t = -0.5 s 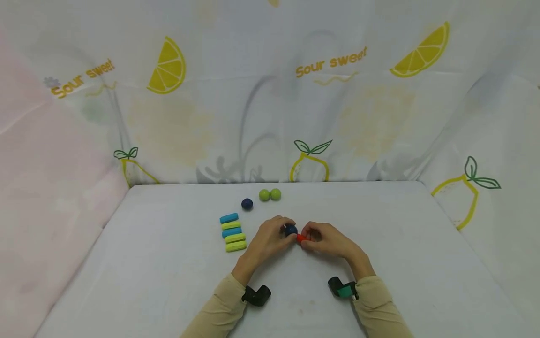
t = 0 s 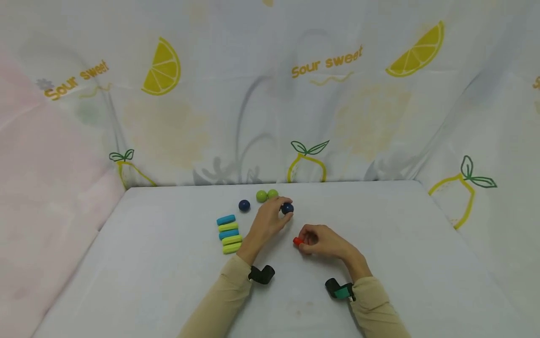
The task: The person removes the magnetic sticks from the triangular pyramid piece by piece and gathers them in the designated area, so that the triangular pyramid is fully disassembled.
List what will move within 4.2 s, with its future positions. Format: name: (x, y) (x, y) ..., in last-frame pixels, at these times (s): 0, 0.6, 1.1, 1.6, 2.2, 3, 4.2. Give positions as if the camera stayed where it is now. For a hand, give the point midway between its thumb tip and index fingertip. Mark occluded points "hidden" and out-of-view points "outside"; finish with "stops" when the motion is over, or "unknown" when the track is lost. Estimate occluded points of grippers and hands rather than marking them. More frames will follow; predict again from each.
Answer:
dark blue magnetic ball: (287, 208) (288, 193) (285, 195) stops
red magnetic stick: (300, 241) (298, 246) (299, 248) (302, 239) (296, 235) (274, 238) (234, 253)
left hand: (287, 209) (287, 195) (283, 195) (286, 203) (288, 235) (265, 241) (223, 259)
right hand: (296, 246) (294, 249) (296, 250) (302, 243) (296, 239) (298, 240) (305, 237)

